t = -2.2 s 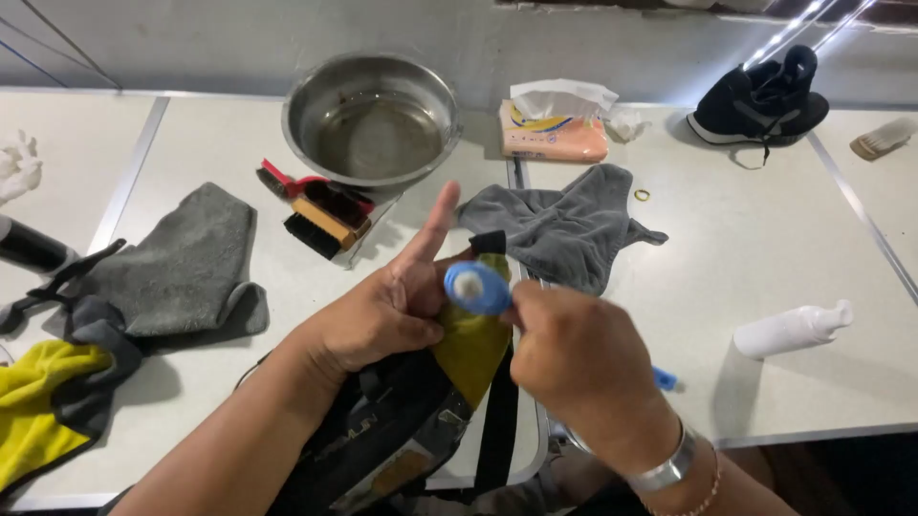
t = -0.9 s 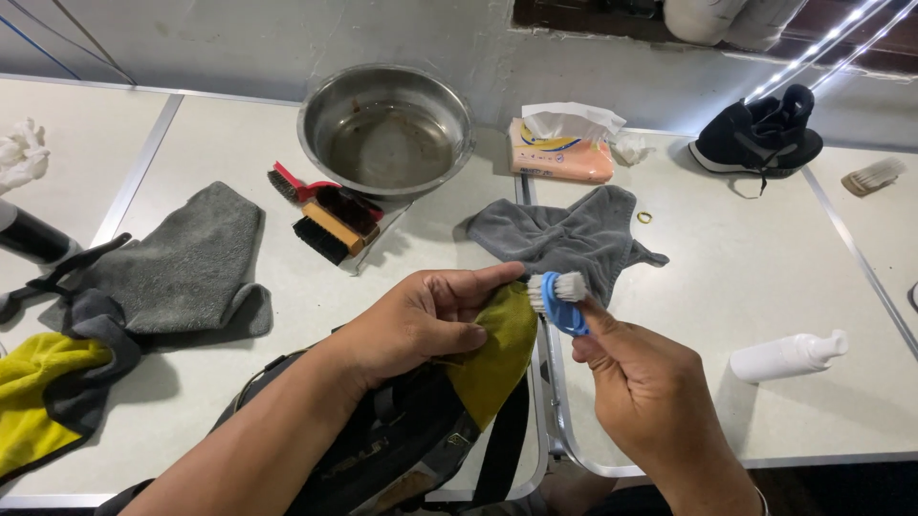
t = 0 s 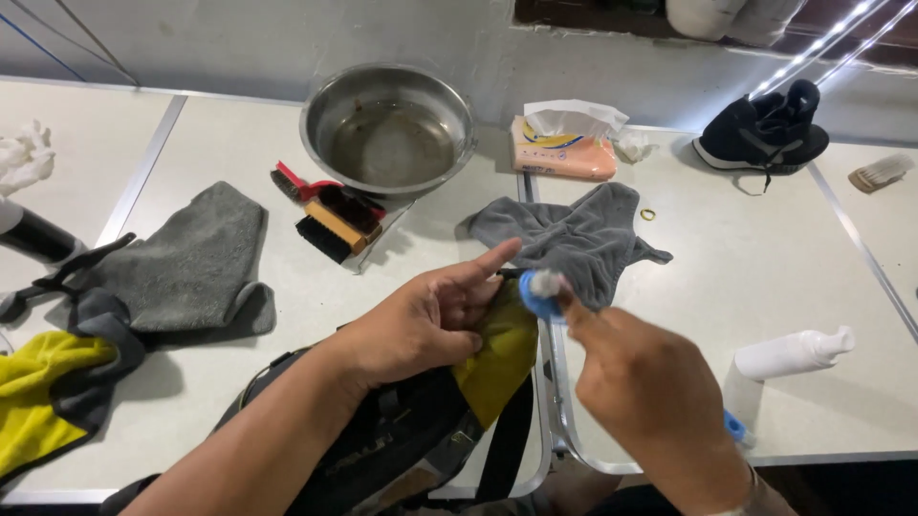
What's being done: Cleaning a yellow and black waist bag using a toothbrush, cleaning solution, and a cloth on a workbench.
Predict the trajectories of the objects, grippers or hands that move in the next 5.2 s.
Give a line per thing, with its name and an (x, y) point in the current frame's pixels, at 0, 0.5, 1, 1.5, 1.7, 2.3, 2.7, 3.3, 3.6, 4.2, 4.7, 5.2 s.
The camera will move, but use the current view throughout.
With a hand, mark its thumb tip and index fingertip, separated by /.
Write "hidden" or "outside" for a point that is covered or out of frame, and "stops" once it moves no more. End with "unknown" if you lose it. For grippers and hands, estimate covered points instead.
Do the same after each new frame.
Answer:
yellow and black waist bag: (404, 427) (410, 419) (412, 428) (412, 422) (409, 423) (410, 413) (416, 417) (418, 410) (414, 413) (413, 407) (407, 421) (405, 426)
blue long-handled brush: (588, 333) (564, 362) (544, 339) (552, 363) (553, 373) (551, 383) (544, 356) (538, 351) (539, 351) (547, 357) (549, 357) (541, 342)
left hand: (480, 348)/(520, 244) (473, 336)/(496, 217) (478, 340)/(506, 221) (464, 358)/(506, 218) (460, 364)/(493, 208) (447, 344)/(480, 200) (470, 350)/(477, 194) (481, 321)/(473, 189) (475, 315)/(470, 189) (475, 313)/(474, 189) (456, 353)/(472, 198) (452, 362)/(474, 205)
right hand: (611, 347)/(553, 275) (588, 372)/(541, 319) (557, 338)/(522, 287) (571, 365)/(524, 308) (567, 375)/(521, 321) (560, 398)/(525, 337) (548, 348)/(542, 311) (544, 359)/(538, 318) (554, 347)/(539, 307) (561, 353)/(538, 314) (567, 368)/(538, 362) (561, 347)/(498, 304)

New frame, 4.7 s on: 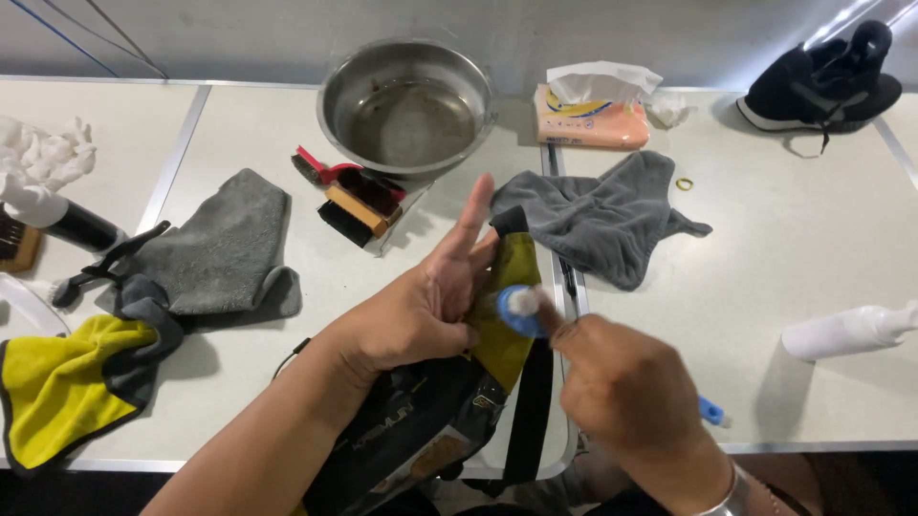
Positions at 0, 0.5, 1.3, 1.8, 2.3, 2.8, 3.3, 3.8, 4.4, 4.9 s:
yellow and black waist bag: (427, 406) (425, 411) (434, 402) (432, 398) (430, 402) (416, 420) (411, 423) (415, 396) (419, 390) (408, 392)
blue long-handled brush: (577, 341) (567, 326) (563, 337) (738, 282) (751, 314) stops
soft gray microfiber cloth: (600, 215) (600, 215) (600, 215) (600, 215) (598, 212) (479, 259) (474, 278) (542, 367) (541, 435) outside
left hand: (475, 338)/(489, 174) (470, 346)/(491, 181) (480, 334)/(478, 169) (479, 343)/(490, 175) (474, 344)/(481, 177) (434, 283)/(475, 189) (381, 233)/(457, 170) (471, 276)/(473, 207) outside/(208, 502) (165, 470)/(206, 483)
right hand: (595, 353)/(563, 347) (588, 331)/(519, 286) (586, 334)/(525, 292) (717, 313)/(753, 263) (652, 206)/(645, 212) (499, 317)/(485, 293) (489, 343)/(476, 301) (546, 440)/(523, 412) (540, 501)/(533, 472) outside

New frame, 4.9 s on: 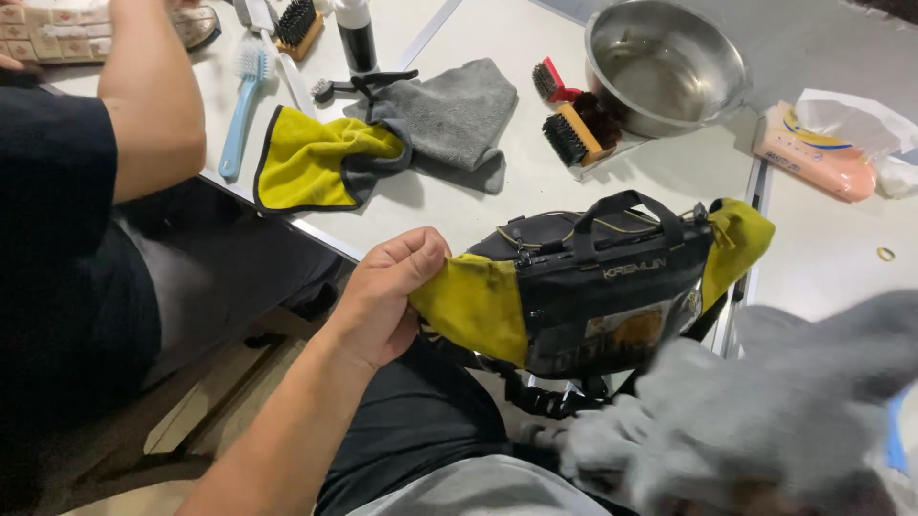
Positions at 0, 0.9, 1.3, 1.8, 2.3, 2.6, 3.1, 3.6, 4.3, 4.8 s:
yellow and black waist bag: (595, 291) (577, 259) (562, 283) (541, 270) (551, 269) (548, 262) (582, 264) (572, 259) (577, 253) (586, 250)
soft gray microfiber cloth: (753, 416) (544, 336) outside (823, 292) stops
left hand: (438, 239)/(449, 269) (413, 243)/(435, 274) (421, 200)/(441, 220) (422, 140)/(431, 168) (484, 210)/(460, 183) (513, 173)/(498, 193) (510, 168)/(508, 196) (519, 164)/(502, 195) (528, 163)/(509, 192) (527, 167)/(510, 195)
right hand: (652, 510)/(649, 479) (632, 444)/(579, 375) outside (817, 283)/(828, 252) (741, 259)/(718, 275) (729, 237)/(705, 268) (717, 221)/(691, 248) (739, 237)/(731, 230) (727, 283)/(754, 245) (708, 317)/(762, 277)

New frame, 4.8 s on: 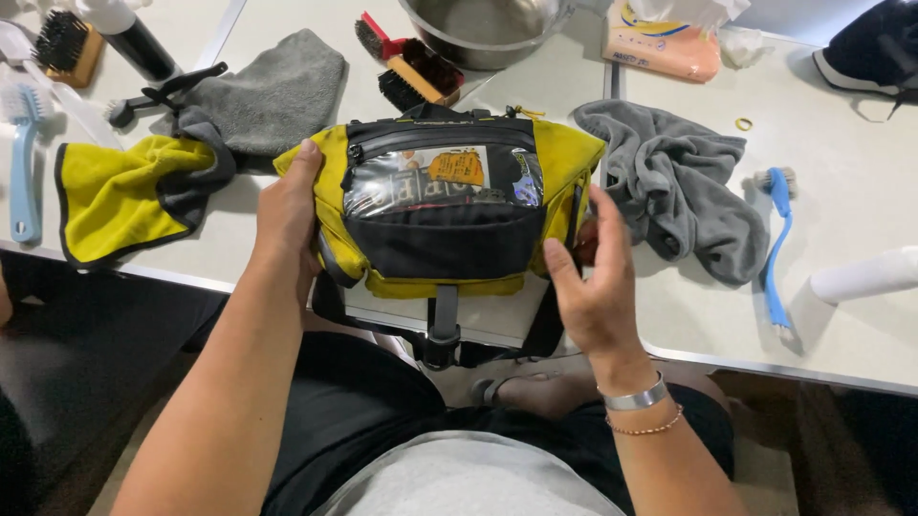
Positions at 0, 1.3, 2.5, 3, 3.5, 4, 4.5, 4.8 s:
yellow and black waist bag: (445, 204) (458, 226) (454, 196) (453, 203) (468, 221) (487, 231) (474, 268) (443, 253)
white foam pump bottle: (868, 274) (868, 274) (868, 274) (868, 274) (868, 274) (788, 301) (466, 391) (413, 313)
left hand: (315, 134)/(332, 169) (319, 190)/(316, 170) (310, 138)/(323, 186) (318, 145)/(338, 183) (327, 203)/(357, 198) (354, 242)/(373, 264) (372, 279)/(377, 302) (359, 268)/(357, 307)
right hand: (548, 239)/(593, 183) (588, 208)/(574, 177) (589, 160)/(587, 194) (601, 157)/(568, 170) (872, 257)/outside (801, 271)/(801, 260) (470, 381)/(484, 339) (407, 343)/(427, 249)

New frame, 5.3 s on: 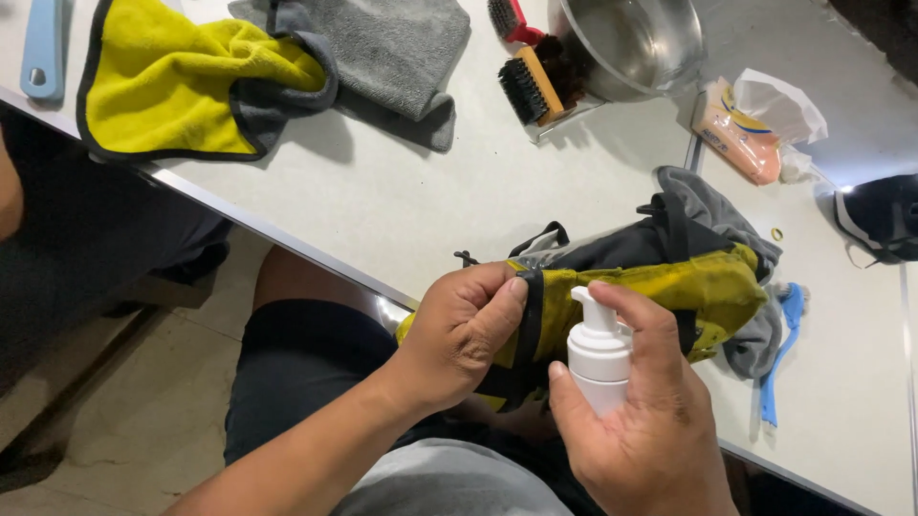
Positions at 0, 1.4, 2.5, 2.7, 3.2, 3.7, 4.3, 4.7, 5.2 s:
yellow and black waist bag: (617, 308) (603, 300) (616, 297) (613, 301) (601, 305) (613, 303) (602, 331) (593, 344) (590, 345)
blue long-handled brush: (783, 348) (783, 348) (736, 403) (669, 371) (620, 341) (624, 366) (745, 277) (626, 204) (602, 215)
white foam pump bottle: (600, 358) (855, 398) (855, 398) (855, 398) (855, 398) (855, 398) (855, 398) (855, 398) hidden
left hand: (522, 281)/(498, 324) (488, 255)/(490, 281) (512, 253)/(498, 300) (516, 260)/(504, 307) (515, 268)/(489, 314) (512, 263)/(497, 307) (532, 285)/(488, 326) (528, 279)/(489, 321) (521, 279)/(493, 319)
right hand: (560, 373)/(601, 289) (853, 403)/(909, 406) (724, 419)/(703, 417) (666, 368)/(641, 392) (622, 350)/(630, 373) (619, 362)/(625, 376) (748, 277)/(731, 281) (655, 269)/(632, 291) (647, 260)/(636, 288)

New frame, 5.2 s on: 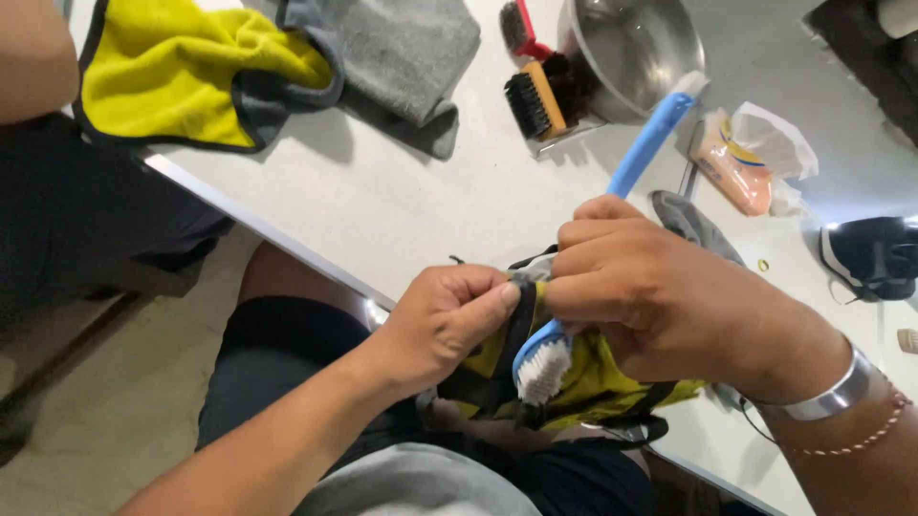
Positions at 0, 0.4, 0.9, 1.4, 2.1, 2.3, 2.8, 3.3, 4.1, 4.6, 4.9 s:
yellow and black waist bag: (581, 365) (591, 366) (602, 371) (598, 360) (625, 362) (616, 357) (607, 369) (595, 372) (589, 372) (600, 334) (589, 339)
blue long-handled brush: (602, 236) (624, 224) (617, 225) (659, 194) (731, 127) (718, 175) (622, 233) (602, 230) (573, 231) (580, 225) (546, 221)
left hand: (517, 293)/(486, 332) (514, 288)/(476, 324) (507, 284)/(475, 320) (502, 276)/(462, 310) (509, 307)/(473, 342) (506, 290)/(472, 326) (507, 279)/(467, 314) (504, 271)/(473, 312) (501, 262)/(500, 293) (488, 224)/(475, 266) (497, 237)/(492, 274)
right hand: (644, 284)/(632, 313) (634, 284)/(627, 307) (621, 274)/(646, 297) (635, 251)/(656, 280) (659, 189)/(673, 211) (646, 213)/(665, 226) (608, 288)/(654, 291) (601, 293)/(626, 318) (559, 305)/(576, 334) (560, 283)/(589, 309) (554, 285)/(576, 301)

